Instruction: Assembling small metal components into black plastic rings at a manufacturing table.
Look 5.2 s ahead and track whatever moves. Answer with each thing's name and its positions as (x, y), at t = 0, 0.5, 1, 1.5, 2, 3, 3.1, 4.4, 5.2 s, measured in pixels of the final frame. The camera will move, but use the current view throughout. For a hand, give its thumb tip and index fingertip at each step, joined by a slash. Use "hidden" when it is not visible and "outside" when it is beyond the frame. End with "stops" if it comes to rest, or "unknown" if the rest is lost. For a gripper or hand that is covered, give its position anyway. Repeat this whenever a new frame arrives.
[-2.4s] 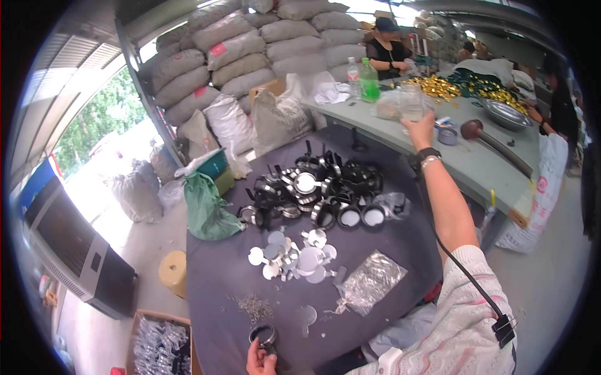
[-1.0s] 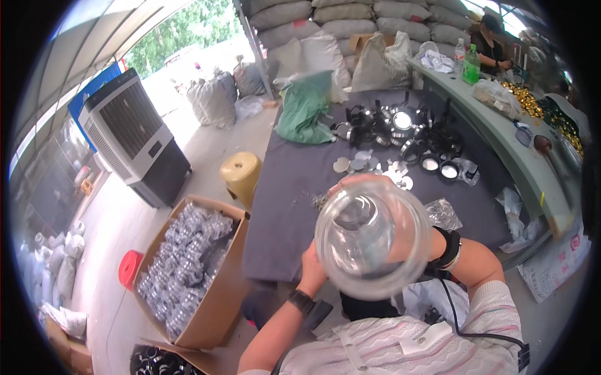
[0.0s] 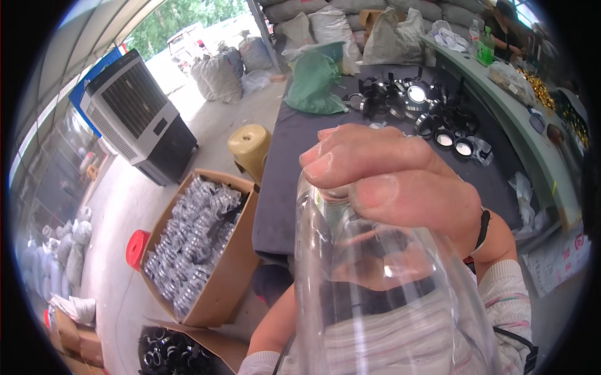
clear glass jar: (387, 286) (402, 283) (408, 274) (413, 275) (425, 265) (518, 108) (516, 102) (527, 90) (521, 97)
left hand: (348, 204)/(352, 198) (352, 187)/(357, 183) (337, 219)/(346, 214) (343, 219)/(348, 210) (350, 221)/(343, 196) (343, 224)/(336, 204) (343, 224)/(336, 203) (341, 230)/(333, 208) (350, 216)/(342, 197)
right hand: (338, 263)/(363, 217) (361, 228)/(392, 178) (375, 222)/(419, 177) (361, 241)/(403, 175) (378, 207)/(426, 163) (474, 145)/(484, 99) (482, 133)/(491, 94) (513, 104)/(529, 107) (420, 174)/(420, 168)

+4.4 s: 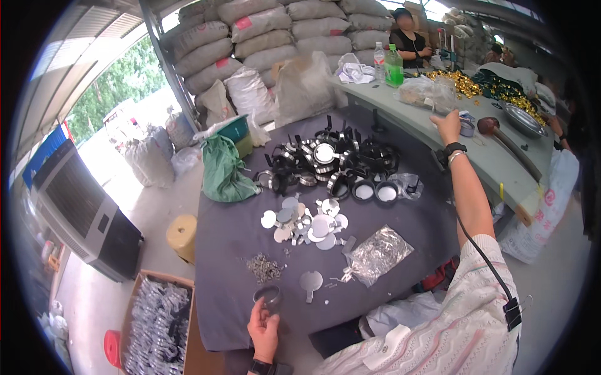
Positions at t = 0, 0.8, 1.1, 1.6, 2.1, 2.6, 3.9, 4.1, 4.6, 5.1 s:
clear glass jar: (443, 97) (436, 117) stops
round metal lid with tab: (311, 281) (311, 281) (303, 284) (296, 287) (264, 298) stops
left hand: (277, 318)/(263, 299) (281, 304)/(268, 288) (281, 306)/(268, 290) (283, 308)/(265, 287) (287, 308)/(266, 287) (285, 307)/(273, 289) (276, 302)/(276, 296) stops
right hand: (432, 117)/(450, 111) (340, 243)/(339, 236) (314, 290)/(314, 279) (313, 288)/(311, 286) (283, 298)/(281, 296) (281, 299)/(278, 296) (235, 262)/(230, 262) (235, 263)/(233, 263) (284, 290)/(284, 288) (281, 301)/(282, 298)

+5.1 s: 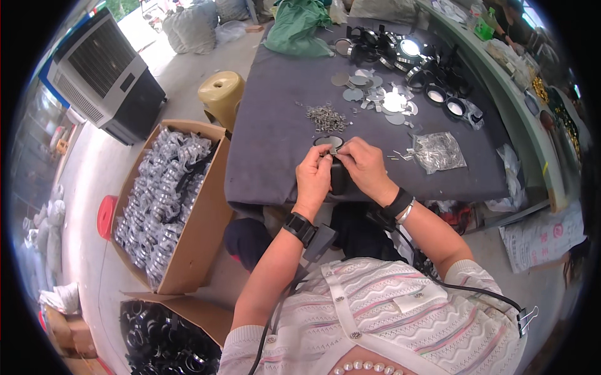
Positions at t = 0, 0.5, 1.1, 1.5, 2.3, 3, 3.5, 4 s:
right hand: (341, 156)/(345, 151) (339, 155)/(341, 153) (336, 155)/(340, 153) (366, 149)/(367, 146) (397, 151)/(397, 152) (359, 153)/(355, 148) (344, 159)/(340, 154) (337, 153)/(337, 147)

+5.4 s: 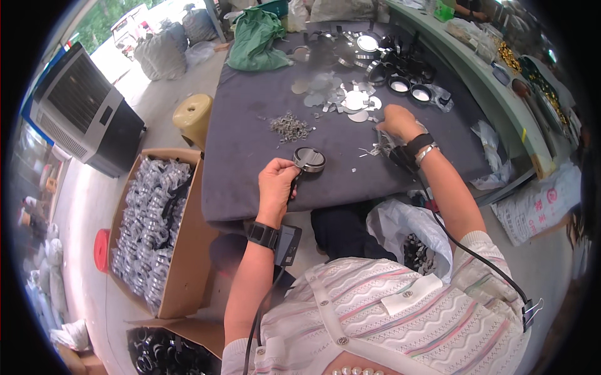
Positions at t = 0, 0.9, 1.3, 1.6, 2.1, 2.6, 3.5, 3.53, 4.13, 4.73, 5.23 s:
black plastic ring with handle: (308, 160) (305, 158) (300, 159) (300, 158) (325, 164) hidden hidden hidden hidden hidden hidden
round metal lid with tab: (308, 157) (305, 155) (311, 158) (316, 159) (324, 163) hidden hidden hidden hidden hidden hidden
black plastic ring with handle: hidden hidden hidden hidden hidden hidden hidden hidden hidden (299, 143) (308, 153)
small dark metal block: hidden (314, 159) (306, 159) (294, 149) (328, 155) (313, 160) (292, 167) (294, 168) (287, 165) hidden hidden
left hand: (296, 166)/(294, 165) (297, 167)/(297, 167) (302, 171)/(292, 167) (299, 167)/(289, 165) (300, 172)/(297, 158) (172, 222)/(166, 214) (183, 332)/(182, 333) (183, 333)/(182, 334) (165, 353)/(169, 357) (293, 165)/(295, 174) (312, 169)/(301, 152)
right hand: (380, 126)/(389, 118) (312, 167)/(311, 159) (306, 165)/(303, 155) (298, 161)/(297, 151) (332, 147)/(328, 147) (343, 66)/(339, 60) (291, 169)/(291, 166) (291, 170)/(291, 166) (288, 169)/(282, 162) (295, 180)/(293, 180) (311, 178)/(313, 179)

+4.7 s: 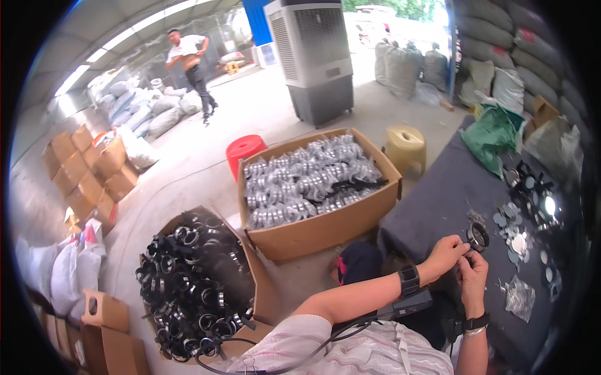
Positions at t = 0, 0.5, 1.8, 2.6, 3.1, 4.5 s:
black plastic ring with handle: (477, 235) (471, 246) (467, 240) stops
round metal lid with tab: hidden hidden (514, 252) (484, 260) stops
left hand: (463, 245)/(458, 252) (465, 258)/(466, 241) (462, 254)/(464, 236) (466, 255)/(470, 234) stops
right hand: (457, 256)/(455, 254) (461, 263)/(461, 265) (510, 260)/(511, 256) (478, 275)/(480, 269) stops

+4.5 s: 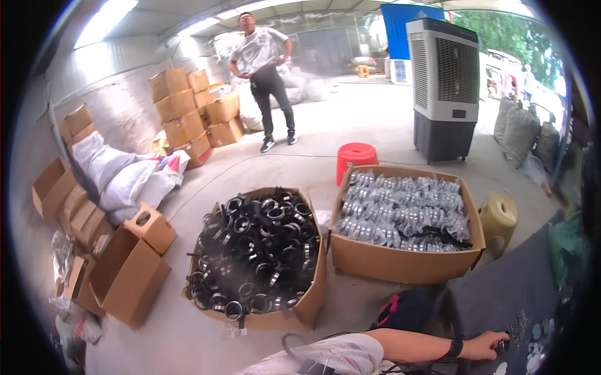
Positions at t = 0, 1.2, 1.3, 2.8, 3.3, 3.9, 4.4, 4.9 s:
left hand: (490, 358)/(506, 341) (489, 356)/(506, 339) (490, 357)/(506, 339) (486, 357)/(500, 340) (477, 359)/(489, 343) (489, 356)/(503, 341) (483, 356)/(497, 340) (484, 352)/(497, 335)

